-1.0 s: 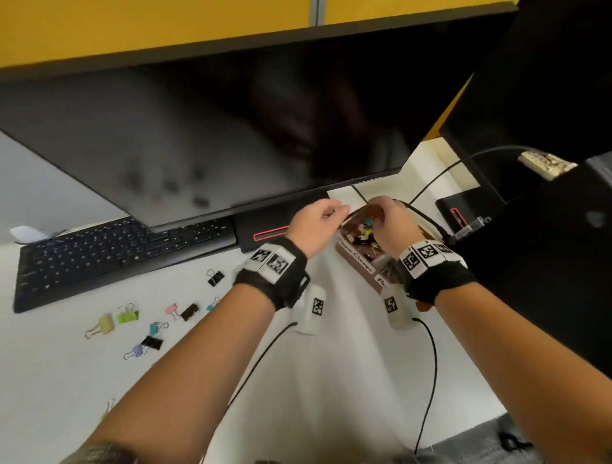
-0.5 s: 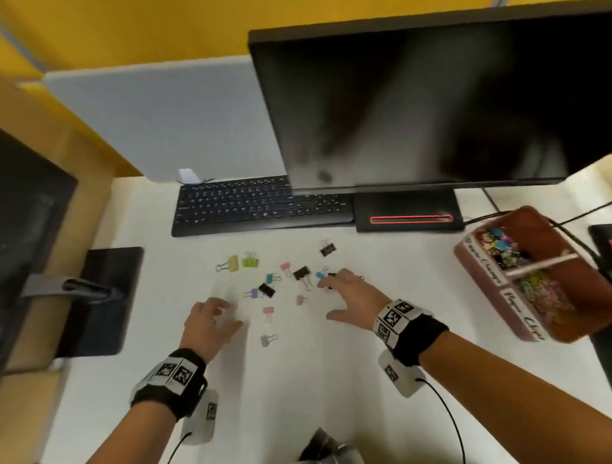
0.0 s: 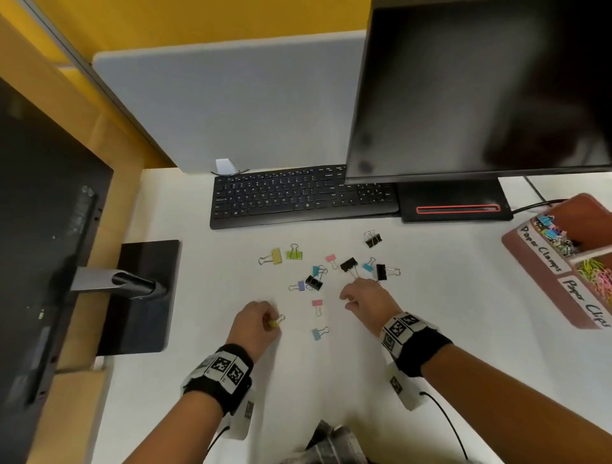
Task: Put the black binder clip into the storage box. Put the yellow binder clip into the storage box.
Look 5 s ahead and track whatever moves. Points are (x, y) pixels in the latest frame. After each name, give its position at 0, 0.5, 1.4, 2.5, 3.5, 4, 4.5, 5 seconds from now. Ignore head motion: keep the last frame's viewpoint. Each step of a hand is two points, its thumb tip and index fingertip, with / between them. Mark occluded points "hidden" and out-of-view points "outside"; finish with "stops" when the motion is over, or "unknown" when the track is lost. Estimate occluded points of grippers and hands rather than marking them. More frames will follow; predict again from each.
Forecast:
large yellow binder clip: (274, 256) (274, 256) (274, 256) (274, 256) (300, 258) (367, 237) (454, 233) (542, 229)
green binder clip: (295, 254) (295, 254) (295, 254) (295, 254) (310, 257) (377, 249) (472, 243) (566, 237)
black binder clip: (314, 282) (314, 282) (449, 253) hidden hidden hidden hidden hidden
black binder clip: (382, 273) (382, 273) (382, 273) (382, 273) (389, 276) (515, 244) hidden hidden
teal binder clip: (318, 272) (318, 272) (458, 250) hidden hidden hidden hidden hidden
small yellow binder clip: (275, 322) (294, 290) hidden hidden hidden hidden hidden hidden
left hand: (273, 330)/(277, 324) (300, 296)/(304, 269) (402, 263)/(401, 257) (287, 272)/(273, 244) (311, 258)/(311, 242) (394, 241)/(395, 236) (603, 202)/(580, 189) (339, 291)/(332, 281)
right hand: (348, 301)/(341, 296) (325, 294)/(310, 260) (449, 268)/(448, 249) (390, 275)/(380, 225) (384, 286)/(387, 276) (504, 255)/(514, 244) (607, 228)/(589, 195) (411, 280)/(398, 258)

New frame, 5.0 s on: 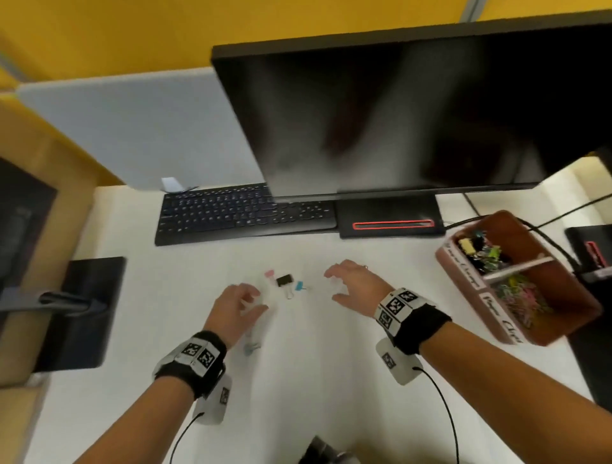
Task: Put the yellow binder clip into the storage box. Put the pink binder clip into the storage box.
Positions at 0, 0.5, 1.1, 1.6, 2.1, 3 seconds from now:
black binder clip: (284, 280) (284, 280) (283, 282) (306, 293) (312, 301) (281, 288)
blue binder clip: (299, 285) (307, 295) (290, 288) hidden hidden hidden
pale blue binder clip: (251, 348) (249, 339) (250, 327) hidden hidden hidden
left hand: (266, 308)/(260, 299) (251, 347)/(255, 326) (250, 330)/(255, 315) (249, 326)/(259, 314) (265, 288)/(268, 269) (256, 288)/(257, 281)
right hand: (335, 296)/(326, 275) (301, 299)/(301, 295) (285, 296)/(277, 281) (298, 304)/(301, 294) (303, 314)/(307, 303) (281, 295)/(278, 288)

